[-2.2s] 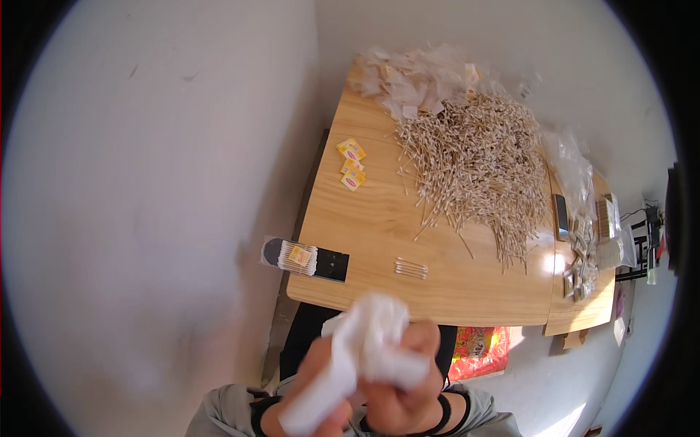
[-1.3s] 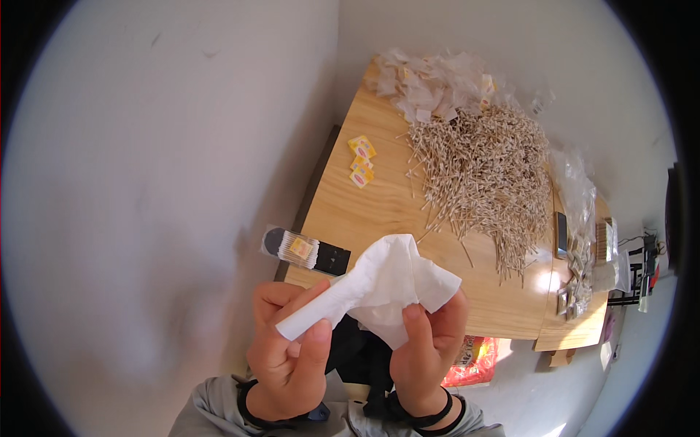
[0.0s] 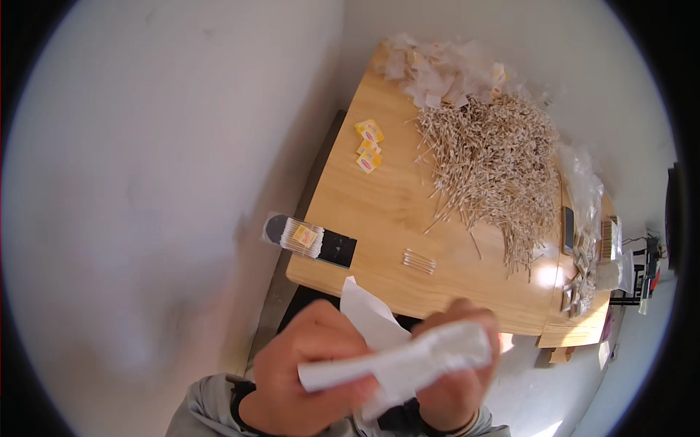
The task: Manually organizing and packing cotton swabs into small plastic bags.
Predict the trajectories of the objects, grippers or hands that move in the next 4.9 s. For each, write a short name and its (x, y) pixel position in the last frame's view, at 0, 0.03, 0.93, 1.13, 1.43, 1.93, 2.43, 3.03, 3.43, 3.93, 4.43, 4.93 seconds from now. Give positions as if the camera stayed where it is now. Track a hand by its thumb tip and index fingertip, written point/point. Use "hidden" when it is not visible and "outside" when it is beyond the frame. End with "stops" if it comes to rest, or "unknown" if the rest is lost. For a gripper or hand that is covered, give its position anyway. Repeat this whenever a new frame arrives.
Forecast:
white paper tissue: (402, 355) (409, 376) (373, 357) (377, 355) (335, 364) (356, 372) (367, 382) (363, 383) (368, 393) (347, 331) (283, 314) (340, 316)
left hand: (366, 381)/(368, 359) (371, 400)/(370, 377) unknown
right hand: (434, 384)/(440, 333) (447, 401)/(455, 355) unknown

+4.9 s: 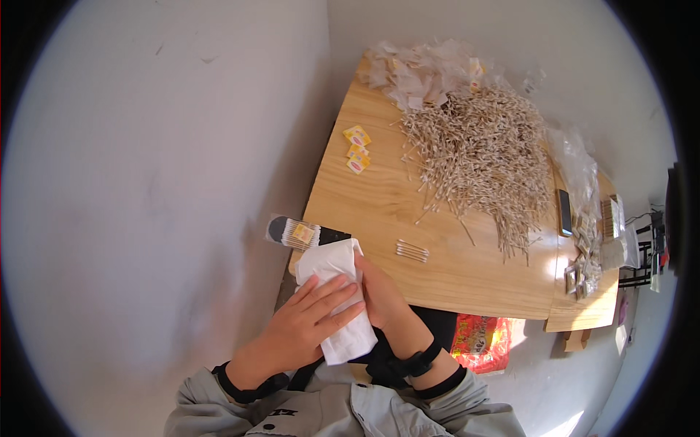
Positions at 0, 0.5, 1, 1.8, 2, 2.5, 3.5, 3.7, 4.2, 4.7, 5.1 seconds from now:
white paper tissue: (337, 297) (349, 245) (268, 315) hidden hidden hidden hidden hidden hidden hidden hidden
left hand: (337, 339)/(358, 306) (324, 323)/(322, 300) (266, 325)/(266, 306) (286, 377)/(289, 370) (290, 373)/(292, 367) (287, 402)/(282, 386) (315, 336)/(324, 324) (357, 344)/(367, 333) outside outside outside
right hand: (351, 252)/(329, 258) (357, 260)/(354, 246) (309, 356)/(307, 334) (336, 416)/(323, 410) (340, 417)/(330, 407) (405, 430)/(386, 425) outside outside outside outside unknown

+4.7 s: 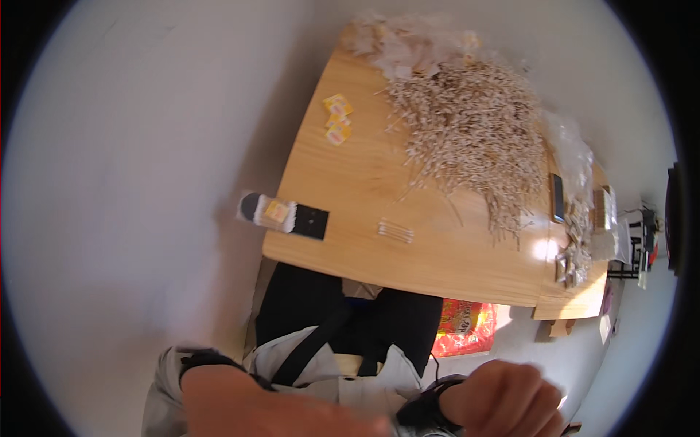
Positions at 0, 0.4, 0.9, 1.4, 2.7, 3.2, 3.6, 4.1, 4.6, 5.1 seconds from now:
row of aligned cotton swabs: (396, 231) (396, 231) (396, 231) (396, 231) (380, 235) stops
single wooden cotton swab: (455, 213) (455, 213) (455, 213) (455, 213) (455, 213) (455, 213) (455, 213) (455, 213) (431, 211) hidden
left hand: outside outside (329, 347)/(326, 332) (375, 272)/(374, 262) (377, 266)/(377, 221) stops

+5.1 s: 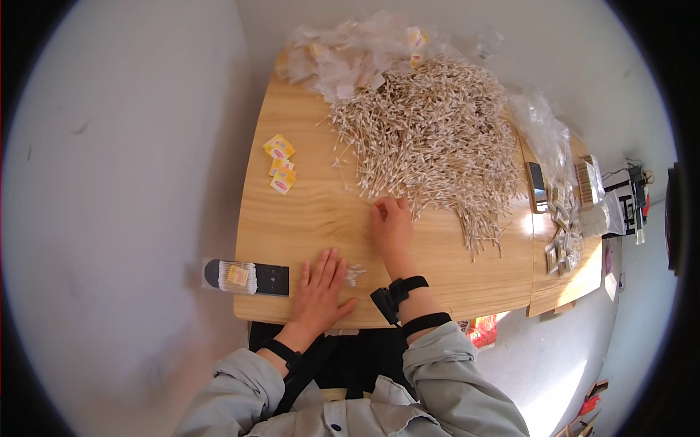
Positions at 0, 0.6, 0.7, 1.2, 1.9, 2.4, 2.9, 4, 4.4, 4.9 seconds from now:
right hand: (376, 211)/(379, 202) (362, 259)/(356, 243) (371, 255)/(364, 240) (408, 214)/(420, 209) (409, 227)/(417, 216) (362, 257)/(366, 251) (385, 257)/(392, 244) (367, 274)/(377, 259) (359, 273)/(364, 265) (361, 263)/(362, 243)

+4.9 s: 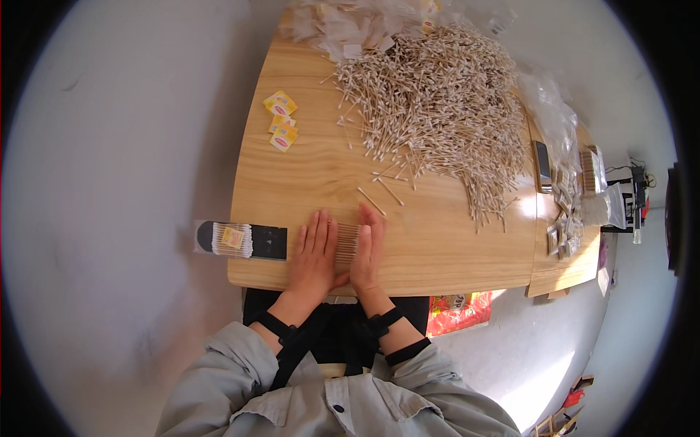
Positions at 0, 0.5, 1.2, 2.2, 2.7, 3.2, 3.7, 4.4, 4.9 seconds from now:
row of aligned cotton swabs: (346, 243) (349, 241) (345, 244) (283, 242) (271, 242) (268, 241) stops
left hand: (349, 273)/(333, 220) (356, 280)/(341, 225) (351, 267)/(337, 224) (295, 269)/(271, 221) (213, 220)/(224, 225) (216, 221)/(228, 225) (254, 259)/(244, 218) (213, 218)/(219, 220) (216, 217)/(230, 220)
right hand: (366, 227)/(367, 207) (366, 219)/(369, 210) (355, 227)/(359, 210) (292, 219)/(292, 195) (292, 221)/(290, 198) (286, 221)/(284, 198) (285, 219)/(285, 196) (287, 220)/(286, 196) (279, 220)/(277, 195)

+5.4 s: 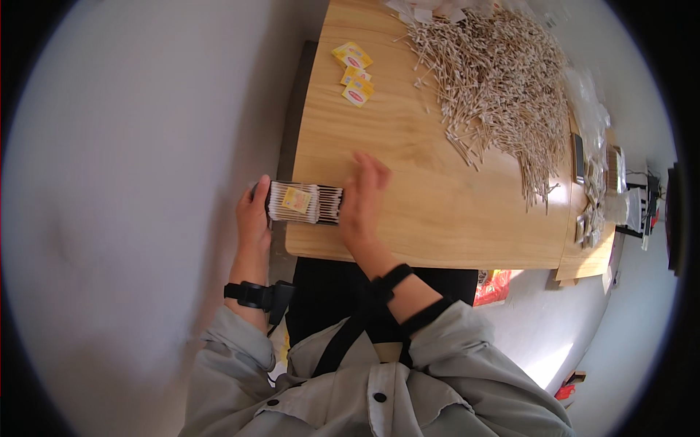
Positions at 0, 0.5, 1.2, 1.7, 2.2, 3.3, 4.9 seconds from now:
small clear bag of cotton swabs with yellow label: (293, 201) (292, 202) (285, 201) (285, 201) (274, 200) (331, 250) (421, 271)
left hand: (263, 177)/(269, 184) (268, 175)/(274, 186) (269, 179)/(273, 192) (228, 206)/(237, 210) (282, 189)/(281, 188) (334, 246)/(337, 224) (420, 258)/(419, 245)
right hand: (350, 179)/(357, 154) (319, 190)/(327, 165) (302, 180)/(312, 154) (314, 177)/(316, 153) (297, 185)/(303, 161) (374, 259)/(360, 232) (432, 299)/(434, 285)

